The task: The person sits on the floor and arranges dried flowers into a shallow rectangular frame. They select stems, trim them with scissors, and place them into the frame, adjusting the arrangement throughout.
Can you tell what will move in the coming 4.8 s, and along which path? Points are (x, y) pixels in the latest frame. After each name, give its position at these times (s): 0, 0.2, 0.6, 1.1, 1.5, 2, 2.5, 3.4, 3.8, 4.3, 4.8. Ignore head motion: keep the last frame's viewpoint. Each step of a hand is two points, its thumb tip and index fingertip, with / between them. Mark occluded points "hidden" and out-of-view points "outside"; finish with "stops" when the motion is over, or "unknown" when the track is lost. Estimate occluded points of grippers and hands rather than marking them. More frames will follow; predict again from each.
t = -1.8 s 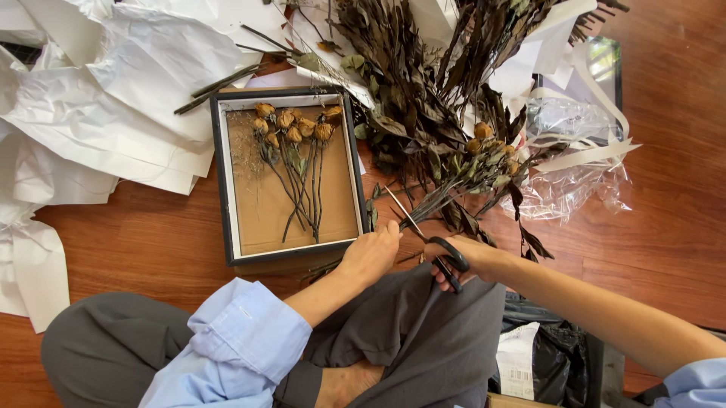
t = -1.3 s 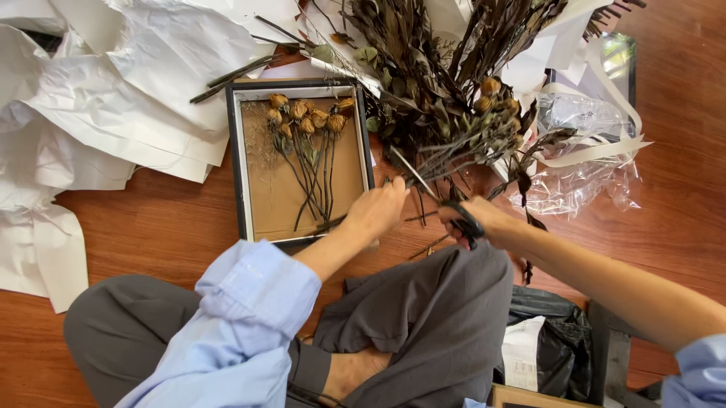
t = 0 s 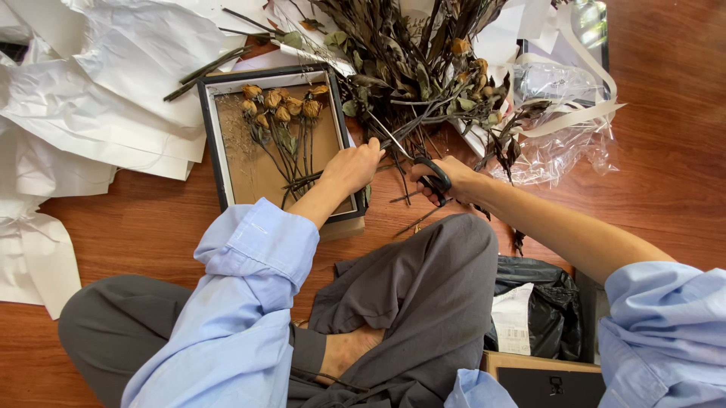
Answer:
black-handled scissors: (417, 165) (419, 163) (417, 156) (425, 182) (404, 201) (405, 208) stops
bunch of dried yellow roses: (459, 96) (459, 94) (452, 93) (458, 94) (458, 94) (458, 94) (465, 102) (487, 85) (431, 84) (280, 135) (288, 116)
bundle of cut stem ends: (304, 182) (305, 179) (302, 176) (301, 178) (375, 209) (372, 219) stops
left hand: (383, 151)/(368, 155) (383, 150)/(369, 152) (382, 147)/(368, 149) (376, 139)/(364, 145) (397, 161)/(379, 156) (418, 121)/(407, 120) (440, 118)/(428, 88) (416, 170)/(434, 136) (385, 170)/(364, 122) (297, 162)/(297, 155) (316, 159)/(303, 136)
right hand: (413, 173)/(417, 183) (410, 171)/(414, 181) (408, 166)/(419, 174) (412, 186)/(424, 198) (412, 201)/(422, 202) (444, 176)/(431, 177) (443, 152)/(428, 150) (443, 112)/(431, 119) (397, 142)/(392, 142) (285, 193)/(307, 163) (324, 118)/(320, 112)

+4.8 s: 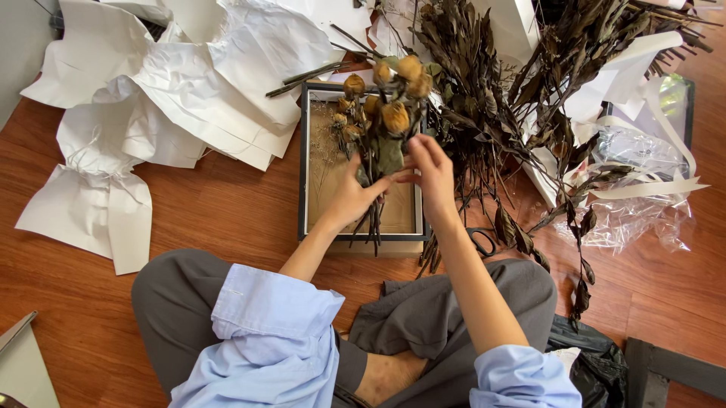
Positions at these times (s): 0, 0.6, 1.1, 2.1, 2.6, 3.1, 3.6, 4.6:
bunch of dried yellow roses: (386, 136) (446, 148) (456, 176) (464, 180) stops
single dried yellow rose: hidden hidden (519, 167) (457, 123) (437, 92) (457, 107) (412, 80) (395, 144)
left hand: (392, 179)/(382, 155) (457, 191)/(443, 171) (471, 206)/(451, 204) (444, 151)/(445, 167) (427, 120)/(438, 136) (436, 139)/(444, 147) (402, 122)/(415, 130) (390, 154)/(384, 159)
right hand: (413, 143)/(407, 136) (468, 125)/(466, 130) (529, 148)/(530, 152) (457, 148)/(462, 136) (484, 156)/(501, 145) (456, 119)/(455, 120) (457, 135)/(456, 134) (450, 198)/(455, 187)

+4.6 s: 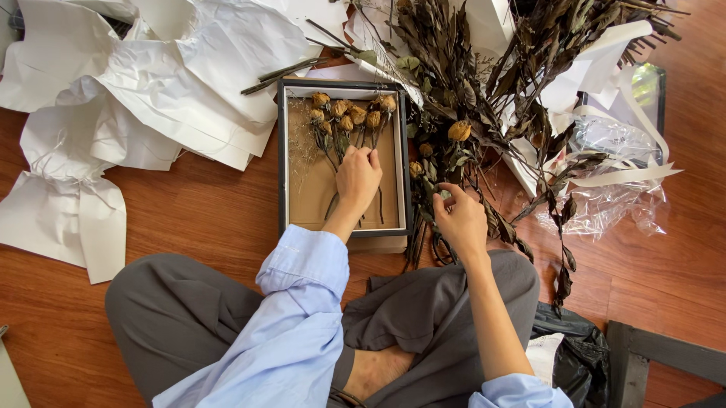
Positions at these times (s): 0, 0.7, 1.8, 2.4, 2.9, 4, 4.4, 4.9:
bunch of dried yellow roses: (440, 170) (440, 170) (440, 170) (440, 170) (440, 170) (449, 99) (459, 101) (485, 107)
single dried yellow rose: (380, 142) (381, 141) (384, 137) (395, 132) (375, 133) stops
left hand: (376, 152)/(370, 157) (341, 178)/(323, 173) (355, 168)/(333, 156) (360, 170)/(337, 156) (372, 171)/(379, 183) (444, 135)/(441, 134) (447, 141)/(447, 139) (453, 148)/(456, 150)
right hand: (437, 195)/(441, 183) (373, 184)/(386, 178) (375, 181)/(378, 173) (379, 180)/(379, 173) (432, 211)/(444, 205) (456, 150)/(450, 147) (482, 169)/(494, 171) (471, 140)/(467, 140)

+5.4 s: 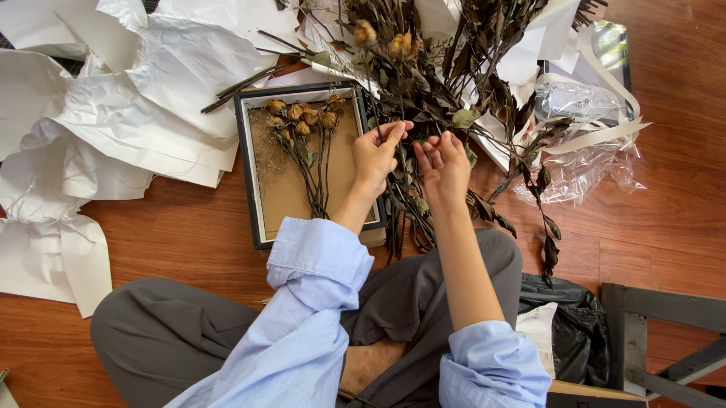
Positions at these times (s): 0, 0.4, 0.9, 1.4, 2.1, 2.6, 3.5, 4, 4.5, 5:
bunch of dried yellow roses: (386, 86) (398, 88) (386, 86) (379, 79) (406, 90) (366, 73) (434, 73) (375, 64) (422, 76) (423, 73)
left hand: (404, 128)/(409, 128) (401, 131)/(404, 135) (382, 125)/(392, 134) (382, 121)/(389, 133) (421, 139)/(418, 137) (407, 114)/(406, 123) (435, 124)/(432, 125) (416, 111)/(415, 117) (426, 136)/(424, 139) (427, 129)/(427, 129)
right hand: (445, 135)/(442, 135) (437, 159)/(452, 149) (417, 186)/(425, 184) (458, 186)/(455, 177) (425, 148)/(423, 142) (459, 117)/(457, 119) (445, 118)/(441, 114) (452, 129)/(451, 130) (452, 114)/(440, 117) (442, 119)/(438, 116)

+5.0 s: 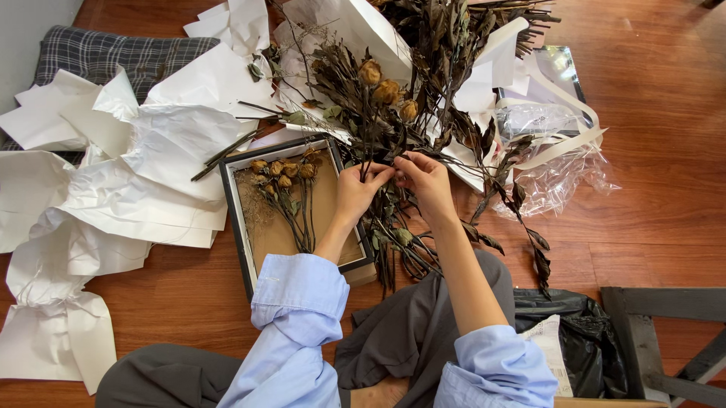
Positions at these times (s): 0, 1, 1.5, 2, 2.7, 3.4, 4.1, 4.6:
bunch of dried yellow roses: (379, 122) (358, 114) (357, 126) (400, 119) (402, 135) (393, 139) (398, 138) (349, 130)
left hand: (391, 170)/(391, 169) (390, 153)/(392, 154) (392, 158)/(393, 160) (395, 156)/(402, 161) (404, 186)/(404, 185) (395, 184)/(398, 191) (389, 177)/(394, 193) (353, 161)/(363, 174)
right hand: (401, 159)/(399, 157) (398, 159)/(393, 165) (425, 158)/(419, 161) (417, 163)/(414, 158) (415, 156)/(411, 152) (422, 151)/(416, 148) (402, 156)/(401, 158) (384, 207)/(394, 205)

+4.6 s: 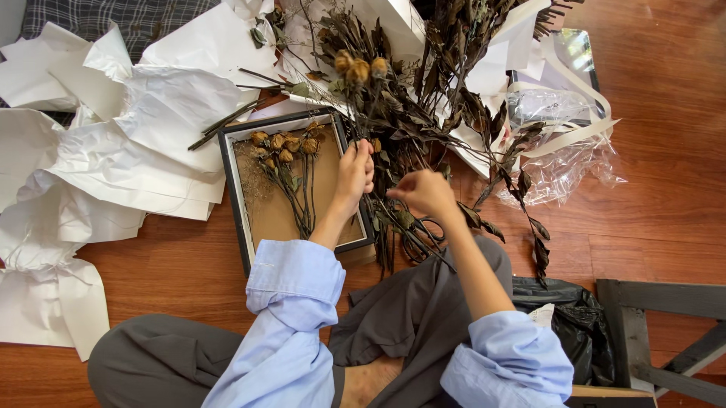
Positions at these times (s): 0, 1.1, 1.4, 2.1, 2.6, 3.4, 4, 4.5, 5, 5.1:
bunch of dried yellow roses: (360, 107) (395, 111) (405, 113) (332, 98) (317, 100) (323, 105) (384, 100) (410, 100) (388, 66) (393, 66)
left hand: (362, 140)/(371, 154) (408, 155)/(411, 156) (400, 155)/(409, 160) (348, 142)/(349, 153) (341, 149)/(339, 156) (347, 153)/(344, 159) (402, 149)/(406, 152) (411, 153)/(422, 144) (418, 123)/(416, 123) (417, 121)/(414, 123)
right hand: (391, 189)/(401, 188) (410, 166)/(403, 165) (407, 155)/(400, 152) (389, 160)/(392, 157) (384, 154)/(377, 148) (383, 170)/(392, 166) (430, 140)/(433, 129) (456, 119)/(461, 114) (436, 130)/(447, 114) (432, 137)/(436, 112)

